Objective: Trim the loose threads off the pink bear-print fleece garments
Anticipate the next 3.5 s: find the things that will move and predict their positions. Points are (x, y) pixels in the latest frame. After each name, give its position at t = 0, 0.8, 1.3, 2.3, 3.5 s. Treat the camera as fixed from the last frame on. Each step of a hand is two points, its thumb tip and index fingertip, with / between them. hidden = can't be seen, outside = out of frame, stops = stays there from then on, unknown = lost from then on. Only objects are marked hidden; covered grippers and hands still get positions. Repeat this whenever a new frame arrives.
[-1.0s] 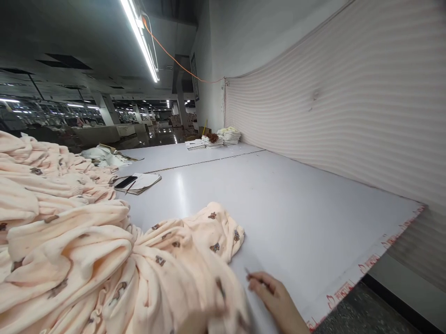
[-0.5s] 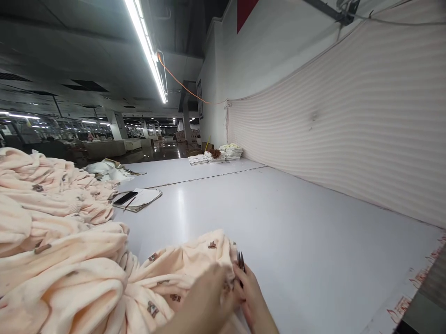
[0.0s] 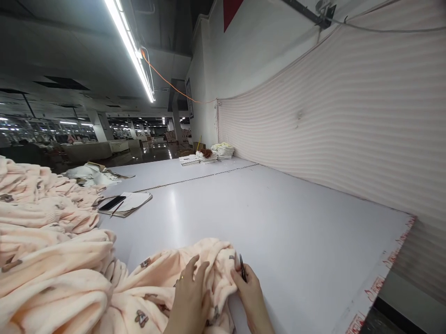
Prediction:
black thread snips: (235, 267) (240, 282) (229, 307) (215, 315) outside
pink bear-print fleece garment: (183, 288) (182, 304) (182, 307) (166, 326) outside
left hand: (212, 288)/(211, 266) (213, 283)/(222, 288) (209, 282)/(224, 295) (188, 309)/(179, 303) outside

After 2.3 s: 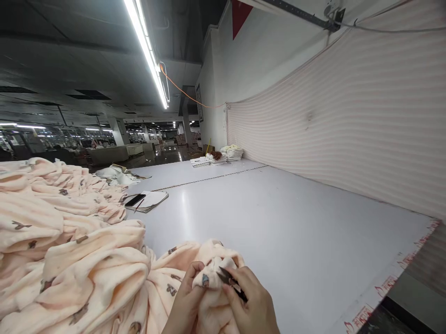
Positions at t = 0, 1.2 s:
black thread snips: (233, 283) outside
pink bear-print fleece garment: (197, 286) outside
left hand: (213, 273)/(205, 272) outside/(204, 308)
right hand: (227, 282)/(221, 270) outside

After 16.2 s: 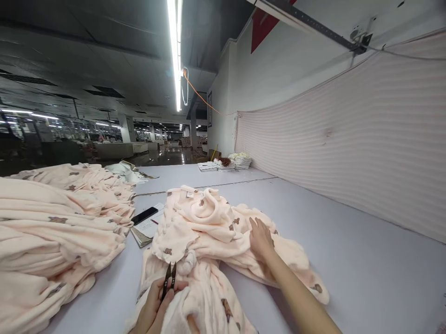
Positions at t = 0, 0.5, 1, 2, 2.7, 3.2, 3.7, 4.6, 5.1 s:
black thread snips: (169, 281) (164, 280) (158, 279) outside outside (221, 317) (215, 330) outside outside
pink bear-print fleece garment: (209, 252) (193, 248) (188, 275) (183, 330) (183, 315) (179, 312) (183, 302) (187, 313) (190, 316)
right hand: (249, 229)/(250, 221) (192, 198)/(195, 193) (184, 225)/(183, 221) outside/(224, 315) outside (221, 321)/(213, 307) (211, 332)/(204, 319) (226, 332)/(223, 322) outside

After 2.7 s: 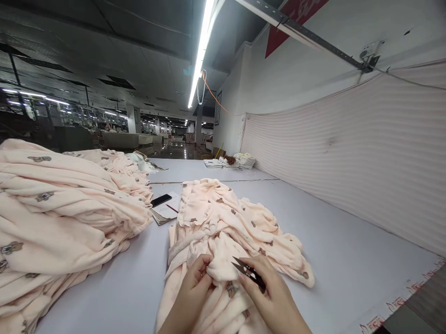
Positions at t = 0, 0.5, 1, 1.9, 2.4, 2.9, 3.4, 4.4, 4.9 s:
black thread snips: (248, 272) (243, 255) (241, 259) (257, 263) (270, 291) outside (251, 321) (255, 296) (244, 302)
pink bear-print fleece garment: (222, 249) (221, 244) (222, 240) (226, 246) (226, 249) (231, 255) (229, 257) (231, 258) (232, 260)
left hand: (217, 269)/(218, 271) (219, 254)/(222, 265) (216, 248)/(226, 244) (207, 240)/(213, 237) (189, 230)/(188, 235) (238, 300)/(242, 307) (228, 299)/(232, 296) (222, 284)/(230, 294) (229, 286)/(239, 298)
right hand: (240, 276)/(235, 265) (243, 257)/(237, 249) (239, 259)/(233, 254) (249, 259)/(245, 257) (264, 296)/(267, 301) (248, 317)/(253, 330) (232, 326)/(235, 313) (250, 295)/(242, 293) (245, 309)/(238, 296)

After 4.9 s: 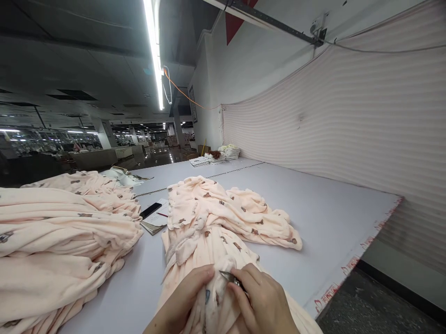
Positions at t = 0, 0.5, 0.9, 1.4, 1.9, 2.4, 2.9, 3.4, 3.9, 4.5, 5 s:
black thread snips: (233, 280) (241, 275) (267, 279) (266, 275) (229, 291) (234, 282) (231, 287) (227, 278) (228, 281) (230, 278) (222, 282)
pink bear-print fleece garment: (217, 247) (215, 244) (219, 249) (217, 250) (209, 251) (208, 246) stops
left hand: (217, 270)/(228, 278) (219, 285)/(217, 287) (194, 265)/(192, 266) (168, 244)/(166, 244) (162, 239)/(168, 236) (205, 291)/(208, 296) (201, 296)/(203, 302) (202, 266)/(201, 268) (200, 265)/(200, 264) (192, 261)/(201, 261) (193, 262)/(205, 261)
right hand: (235, 286)/(229, 277) (235, 282)/(237, 280) (257, 273)/(258, 286) (258, 274)/(256, 281) (226, 298)/(221, 296) (231, 287)/(229, 287) (229, 288)/(223, 286) (226, 281)/(224, 280) (225, 280)/(220, 273) (226, 280)/(222, 277) (224, 287)/(220, 282)

